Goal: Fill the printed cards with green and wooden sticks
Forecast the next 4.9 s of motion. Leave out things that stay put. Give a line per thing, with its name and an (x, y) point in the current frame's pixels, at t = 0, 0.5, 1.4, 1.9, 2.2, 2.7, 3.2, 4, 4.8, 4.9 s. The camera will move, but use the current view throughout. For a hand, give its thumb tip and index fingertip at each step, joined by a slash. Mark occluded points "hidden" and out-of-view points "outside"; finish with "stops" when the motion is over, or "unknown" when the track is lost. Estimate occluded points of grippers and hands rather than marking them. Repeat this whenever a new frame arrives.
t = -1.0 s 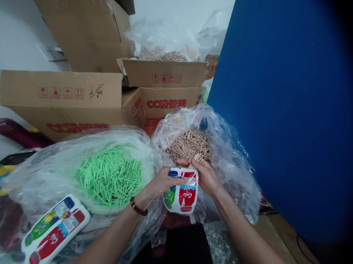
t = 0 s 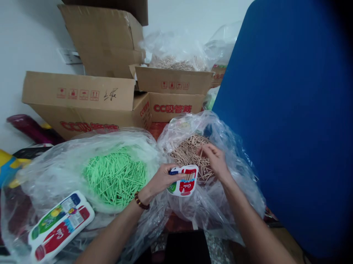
printed cola and lime card: (183, 180) (177, 181) (165, 189) (154, 199) (151, 205) (164, 197) (160, 196) (158, 200) stops
bunch of wooden sticks: (189, 177) (184, 175) (171, 181) (161, 188) (160, 193) (169, 188) hidden hidden hidden hidden
left hand: (187, 176)/(181, 179) (181, 172)/(174, 177) (164, 177)/(164, 177) (157, 186)/(159, 191) (157, 192)/(156, 196) (153, 209)/(158, 204) (144, 220)/(150, 211) (58, 211)/(61, 204) (52, 208)/(54, 209) (49, 208)/(53, 209)
right hand: (203, 150)/(200, 152) (189, 171)/(185, 164) (170, 190)/(168, 179) (162, 195)/(160, 189) (162, 197)/(160, 192) (174, 188)/(177, 183) (154, 193)/(153, 192) (136, 167)/(137, 170) (124, 167)/(125, 171) (118, 169)/(121, 172)

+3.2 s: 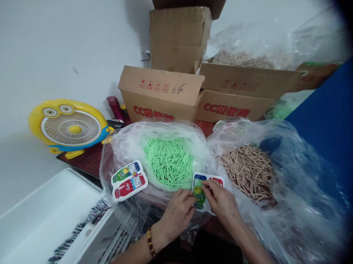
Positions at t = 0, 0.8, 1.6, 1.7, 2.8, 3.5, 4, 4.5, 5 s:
printed cola and lime card: (129, 181) (129, 181) (129, 179) (128, 178) (123, 174) (121, 170) (132, 182) (155, 198) (163, 199)
bunch of green sticks: hidden hidden hidden (176, 155) (173, 160) (175, 160) (177, 159) (178, 162) (180, 159)
left hand: (192, 205)/(198, 201) (128, 169)/(129, 165) (125, 165)/(126, 166) (124, 165)/(125, 166) (119, 160)/(122, 158) (122, 158)/(121, 159) (134, 170)/(132, 174) (155, 180)/(149, 186) (160, 181)/(154, 189)
right hand: (205, 187)/(201, 185) (184, 157)/(183, 159) (177, 153)/(176, 157) (174, 153)/(175, 156) (169, 160)/(168, 161) (171, 160)/(170, 159) (176, 155)/(177, 155) (176, 160)/(177, 160) (179, 156)/(179, 155)

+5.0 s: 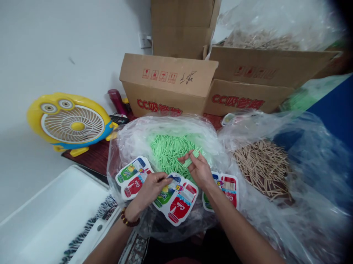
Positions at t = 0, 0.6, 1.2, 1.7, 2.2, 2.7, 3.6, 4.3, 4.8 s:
printed cola and lime card: (175, 199) (186, 205) (184, 198) (178, 187) (176, 181) (179, 184) (188, 192) (187, 193) (191, 193)
bunch of green sticks: (192, 157) (193, 168) (180, 178) (171, 178) (170, 173) (171, 174) (177, 181) (178, 179) (180, 180)
left hand: (172, 180)/(165, 188) (177, 182)/(168, 192) (177, 175)/(175, 180) (171, 170)/(173, 175) (174, 179)/(175, 172) (175, 182)/(176, 174) (181, 188)/(184, 184) (181, 188)/(184, 182) (185, 189)/(188, 182)
right hand: (191, 153)/(192, 152) (195, 163)/(194, 163) (187, 165)/(179, 160) (182, 166)/(174, 163) (183, 167)/(190, 176) (185, 166)/(190, 174) (192, 151)/(193, 141) (184, 165)/(184, 168) (186, 170)/(181, 173)

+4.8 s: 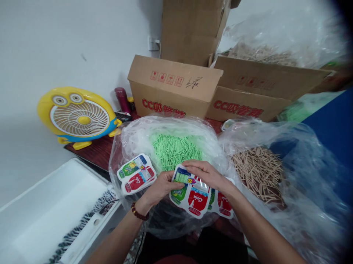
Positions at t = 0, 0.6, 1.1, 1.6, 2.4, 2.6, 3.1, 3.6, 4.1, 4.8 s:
printed cola and lime card: (191, 191) (187, 186) (197, 197) (218, 208) (217, 211) (216, 212) (222, 215) (224, 218) (224, 219) (239, 228)
bunch of wooden sticks: hidden hidden hidden hidden hidden hidden (262, 182) (263, 186) (273, 184) (288, 189)
left hand: (186, 187)/(188, 180) (184, 185)/(185, 178) (203, 189)/(200, 187) (222, 200)/(221, 203) (223, 202)/(220, 204) (222, 203)/(219, 204) (228, 206)/(224, 207) (230, 209)/(228, 210) (230, 210)/(228, 209) (244, 217)/(241, 212)
right hand: (188, 169)/(182, 171) (194, 172)/(191, 170) (205, 184)/(205, 187) (234, 186)/(232, 191) (248, 166)/(244, 167) (254, 166)/(249, 169) (262, 177)/(258, 177) (262, 181)/(255, 180) (271, 178)/(263, 178) (291, 184)/(287, 184)

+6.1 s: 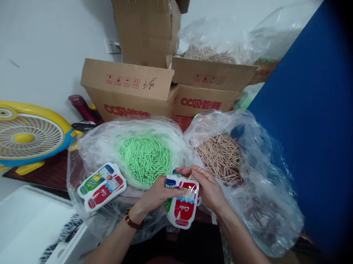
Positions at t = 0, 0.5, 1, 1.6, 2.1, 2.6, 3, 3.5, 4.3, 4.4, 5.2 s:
printed cola and lime card: (181, 202) (180, 197) (177, 192) (176, 184) (173, 187) (176, 188) (179, 191) (180, 199) (178, 205) (178, 204) (187, 185)
bunch of wooden sticks: (190, 191) (187, 190) (182, 185) (183, 176) (178, 179) (183, 182) (188, 187) (187, 194) (185, 199) (185, 199) (195, 179)
left hand: (186, 192)/(185, 191) (183, 190)/(182, 190) (180, 183)/(178, 184) (175, 175)/(173, 175) (175, 178)/(174, 178) (184, 182)/(183, 181) (190, 188)/(190, 186) (191, 196)/(192, 189) (184, 202)/(184, 195) (183, 201)/(183, 196) (177, 183)/(174, 167)
right hand: (192, 170)/(185, 173) (188, 170)/(179, 170) (183, 174)/(176, 165) (180, 185)/(179, 178) (182, 188)/(183, 189) (184, 190)/(181, 185) (222, 165)/(219, 167) (220, 163)/(218, 164) (187, 183)/(186, 182) (189, 185)/(185, 188) (197, 177)/(200, 178)

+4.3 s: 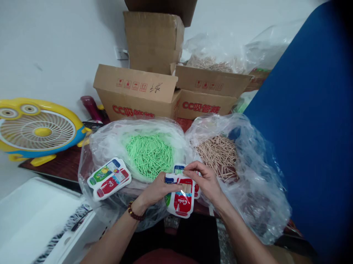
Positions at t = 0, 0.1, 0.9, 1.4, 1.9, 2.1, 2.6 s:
printed cola and lime card: (179, 195) (179, 194) (187, 180) (184, 183) stops
printed cola and lime card: (109, 178) (109, 178) (109, 178) (109, 178) (109, 178) (110, 178) (103, 169)
bunch of wooden sticks: (186, 188) (185, 188) (195, 174) stops
left hand: (185, 188)/(185, 184) (184, 187)/(184, 184) (178, 176)/(176, 162) (139, 171)/(137, 162) (108, 167)/(108, 165) (106, 166)/(106, 166) (98, 160)/(99, 161)
right hand: (188, 172)/(187, 172) (190, 173)/(186, 177) (196, 172)/(199, 174) (179, 174)/(177, 174) (151, 159)/(157, 160) (151, 161)/(155, 162) (150, 163)/(154, 162)

